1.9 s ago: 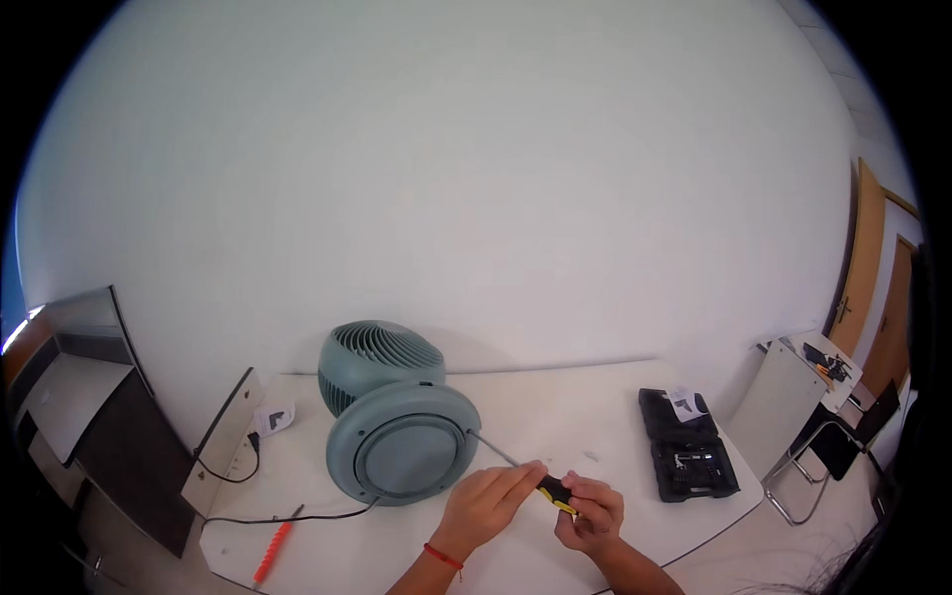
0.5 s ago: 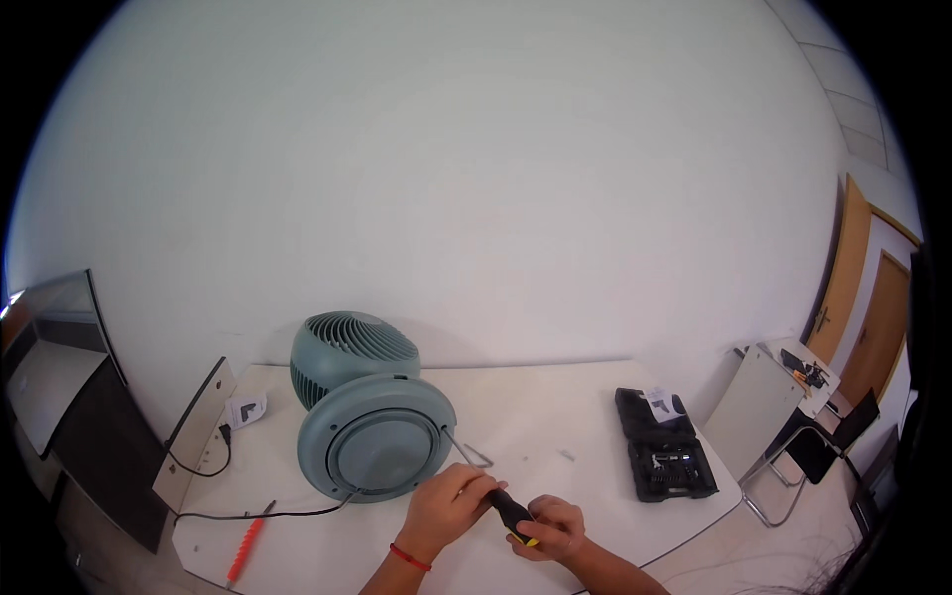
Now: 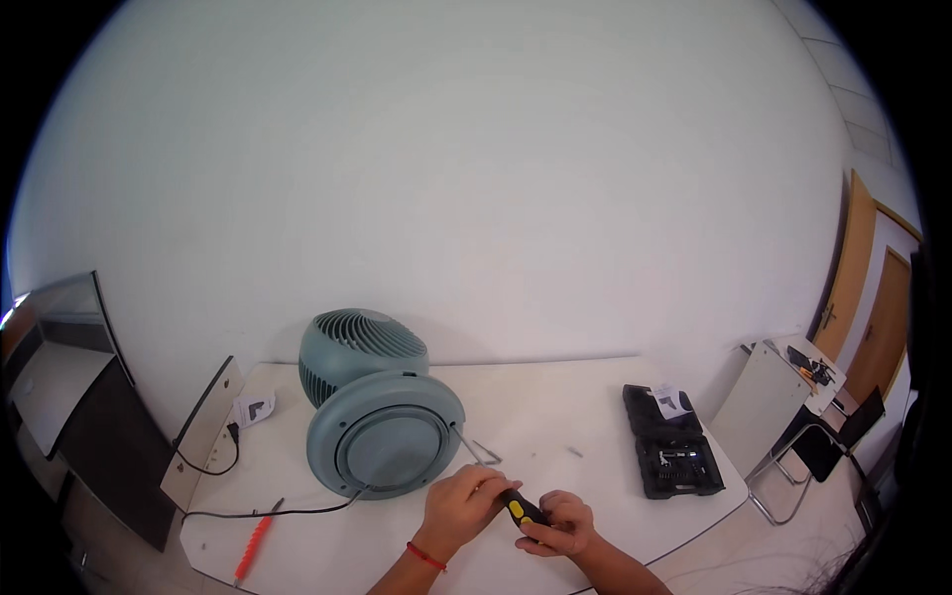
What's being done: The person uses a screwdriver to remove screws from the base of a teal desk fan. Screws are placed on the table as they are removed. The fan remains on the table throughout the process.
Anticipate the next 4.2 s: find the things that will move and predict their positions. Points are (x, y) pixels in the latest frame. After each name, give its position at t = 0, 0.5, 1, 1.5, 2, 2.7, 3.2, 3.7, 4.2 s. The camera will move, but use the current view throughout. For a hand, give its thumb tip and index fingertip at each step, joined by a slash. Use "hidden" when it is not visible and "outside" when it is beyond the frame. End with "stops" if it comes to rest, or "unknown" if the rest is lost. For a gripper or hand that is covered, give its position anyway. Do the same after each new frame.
black and yellow screwdriver: (507, 495) (511, 497) (512, 498) (510, 497) (512, 496) (511, 494) (499, 500) (489, 490) (478, 489)
left hand: (506, 495)/(510, 483) (507, 501)/(515, 485) (504, 500)/(515, 482) (502, 497)/(509, 483) (506, 498)/(517, 479) (501, 496)/(515, 476) (485, 494)/(502, 480) (482, 488)/(484, 484) (478, 483)/(460, 491)
right hand: (511, 538)/(519, 529) (511, 529)/(520, 527) (517, 526)/(532, 523) (515, 531)/(529, 519) (510, 529)/(537, 516) (523, 525)/(526, 517) (502, 534)/(519, 518) (505, 526)/(505, 525) (503, 534)/(499, 533)

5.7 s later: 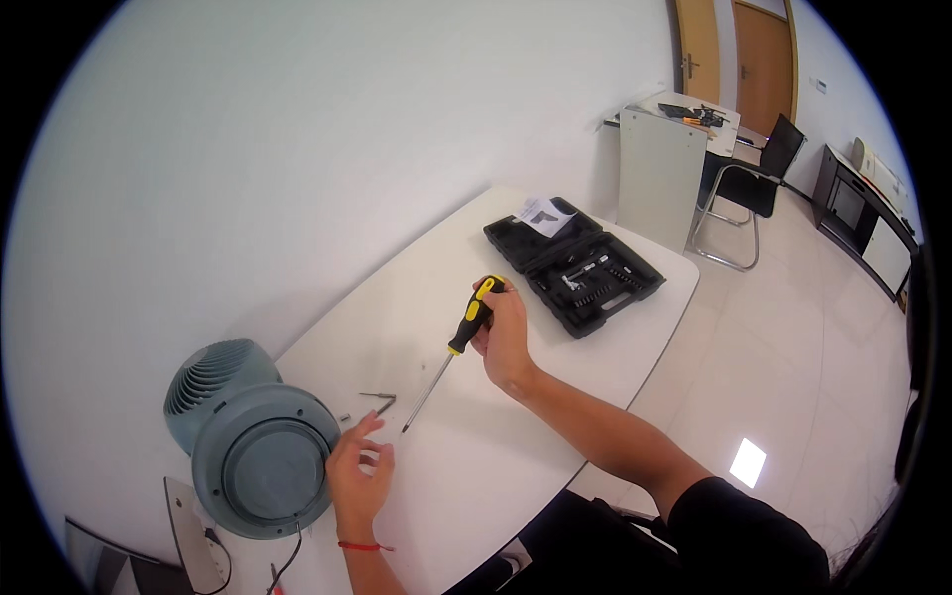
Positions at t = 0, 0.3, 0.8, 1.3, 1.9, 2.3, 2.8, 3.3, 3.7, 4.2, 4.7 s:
black and yellow screwdriver: (461, 339) (454, 343) (475, 315) (475, 312) (466, 327) (466, 335) (418, 359) (300, 532) (281, 536) (261, 560) (245, 565)
small screw: (405, 430) (399, 432) (427, 419) (453, 405) stops
left hand: (388, 451)/(379, 424) (397, 444)/(392, 427) (426, 432)/(421, 428) (408, 435)/(408, 426) (401, 427)/(385, 399) (397, 429)/(391, 420) (213, 522)/(218, 521) (255, 523)/(258, 521) (228, 509)/(231, 499) (247, 514)/(235, 504) (246, 514)/(236, 505)
right hand: (485, 297)/(476, 288) (479, 300)/(471, 299) (496, 286)/(499, 273) (499, 285)/(502, 271) (497, 287)/(488, 289) (497, 292)/(488, 295) (472, 340)/(462, 317) (366, 558)/(356, 557) (345, 572)/(334, 569) outside outside

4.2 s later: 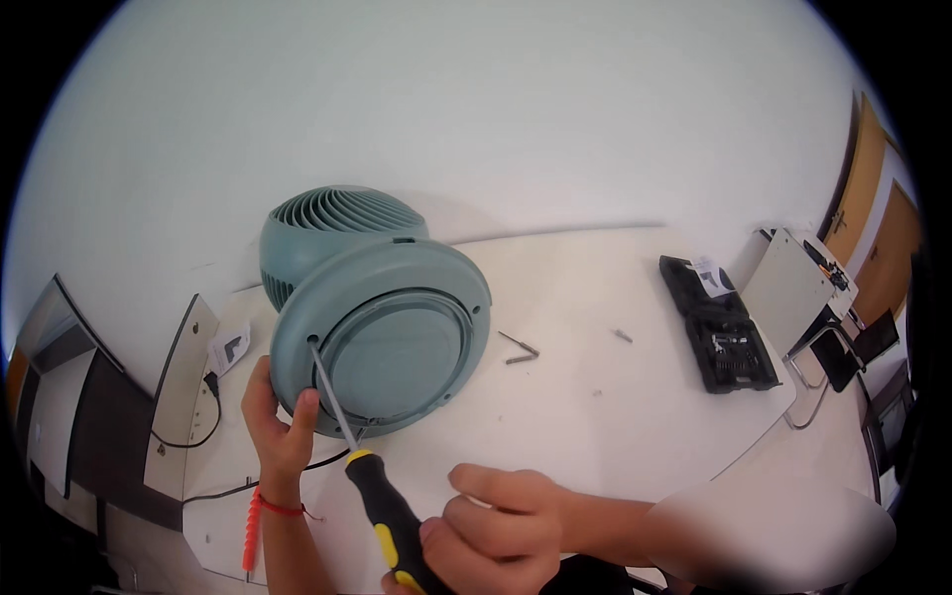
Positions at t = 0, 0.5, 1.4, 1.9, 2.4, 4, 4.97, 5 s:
black and yellow screwdriver: (364, 470) (345, 471) (347, 461) (368, 461) (355, 456) (355, 464) (380, 457) (380, 455)
left hand: (312, 387)/(294, 367) (311, 387)/(296, 369) (309, 386)/(295, 373) (318, 387)/(306, 369) (326, 390)/(306, 366) (334, 395)/(325, 388) (355, 400)/(349, 391) (356, 398)/(349, 391)
right hand: (419, 565)/outside (372, 574)/outside (399, 571)/(382, 571) (462, 576)/(398, 590) (421, 584)/outside (419, 593)/outside (433, 572)/(432, 594) (435, 569)/(436, 590)

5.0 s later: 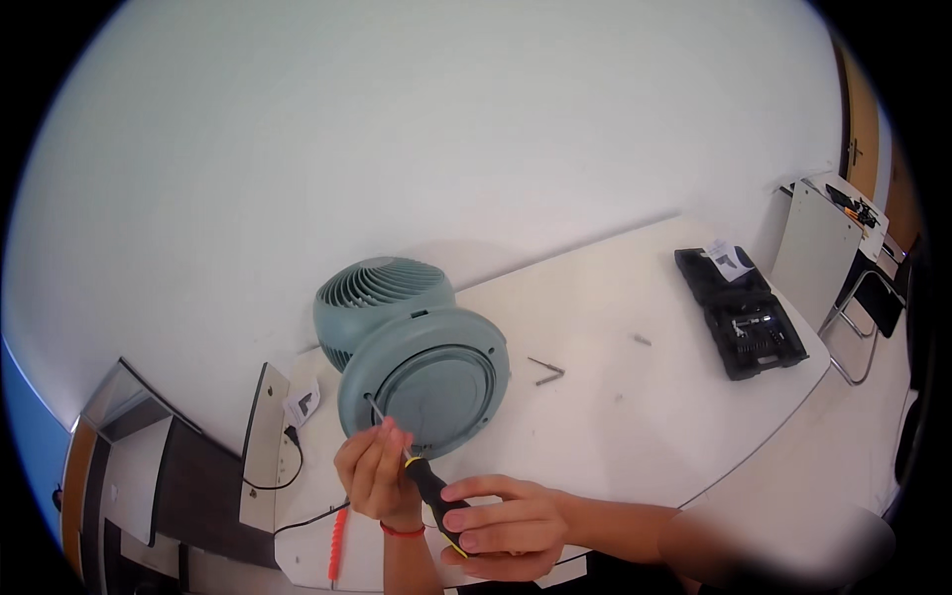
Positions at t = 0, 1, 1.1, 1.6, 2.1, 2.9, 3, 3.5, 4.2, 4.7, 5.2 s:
black and yellow screwdriver: (419, 472) (419, 473) (416, 473) (406, 478) (402, 479) (421, 474) (418, 477) (405, 477) (401, 478) (402, 486) (408, 478)
left hand: (404, 433)/(396, 430) (400, 432)/(392, 431) (400, 431)/(389, 432) (388, 432)/(379, 425) (380, 433)/(378, 430) (391, 426)/(387, 426) (390, 427)/(384, 426) (378, 430)/(376, 426) stops
right hand: (458, 548)/(453, 560) (448, 543)/(444, 557) (452, 545)/(448, 559) (451, 564)/(444, 565) (452, 567)/(460, 567) (451, 540)/(468, 545) (450, 545)/(464, 550) (452, 555)/(461, 556) (479, 565)/(450, 563) (452, 559)/(446, 572) (457, 561)/(443, 567)

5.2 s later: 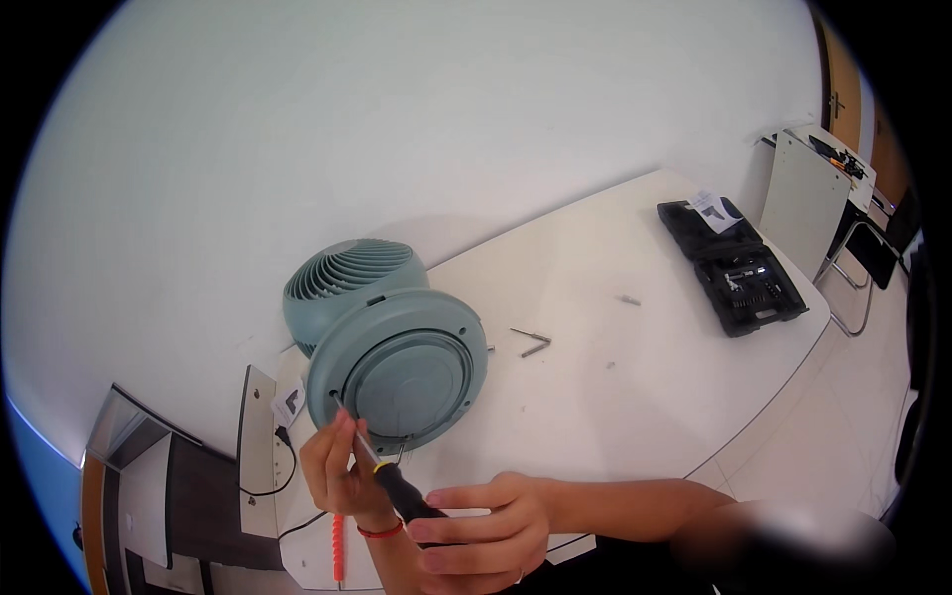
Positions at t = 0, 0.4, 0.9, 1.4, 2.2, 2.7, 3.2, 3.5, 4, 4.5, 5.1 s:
black and yellow screwdriver: (388, 476) (398, 476) (382, 478) (386, 483) (410, 485) (497, 368) (614, 295) (607, 305) (551, 349) (433, 524) (417, 523)
small screw: hidden hidden hidden hidden (340, 403) (388, 404) (551, 405) (563, 396) (581, 381) (598, 367) (598, 367)
left hand: (361, 421)/(348, 422) (365, 418)/(350, 426) (356, 416)/(345, 417) (355, 418)/(343, 424) (357, 408)/(327, 405) (382, 408)/(375, 402) (527, 410)/(526, 405) (556, 395)/(562, 385) (307, 434)/(309, 425) (303, 409)/(329, 412) (304, 411)/(330, 417)
right hand: (446, 563)/(430, 571) (444, 545)/(432, 562) (442, 564)/(430, 579) (452, 567)/(419, 572) (460, 569)/(439, 570) (568, 345)/(582, 299) (660, 257)/(665, 249) (652, 272)/(637, 278) (614, 282)/(581, 293) (456, 575)/(456, 542) (440, 559)/(434, 561)

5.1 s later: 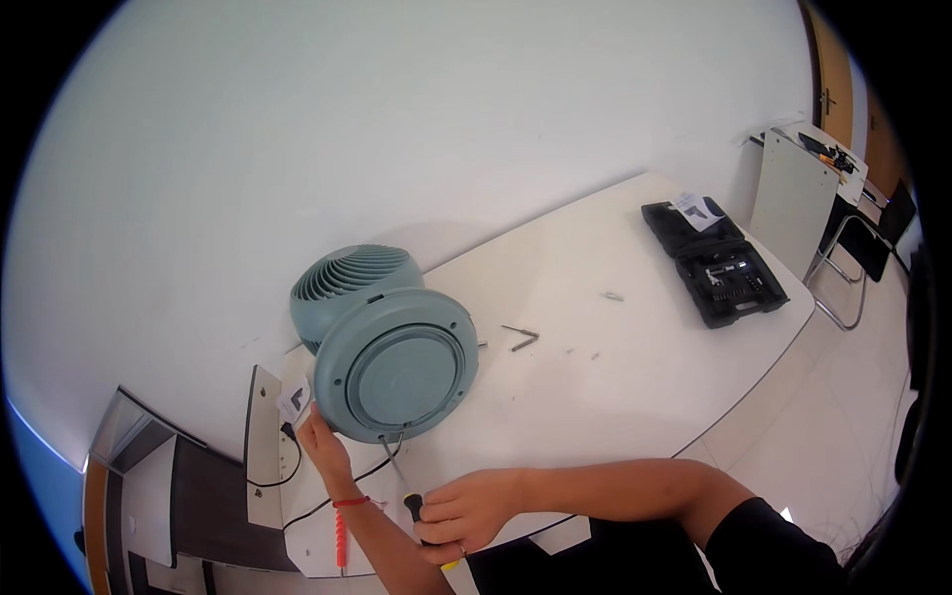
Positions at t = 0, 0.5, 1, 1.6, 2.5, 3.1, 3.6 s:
left hand: (309, 405)/(333, 411) (342, 442)/(359, 460) (389, 445)/(391, 467) (389, 442)/(396, 461) (342, 443)/(333, 439) (344, 394)/(339, 378) (346, 403)/(331, 384)
right hand: (434, 538)/(429, 539) (439, 545)/(417, 554) (438, 543)/(428, 547) (444, 538)/(435, 542) (458, 538)/(449, 539) (462, 540)/(438, 550) (471, 526)/(448, 548)

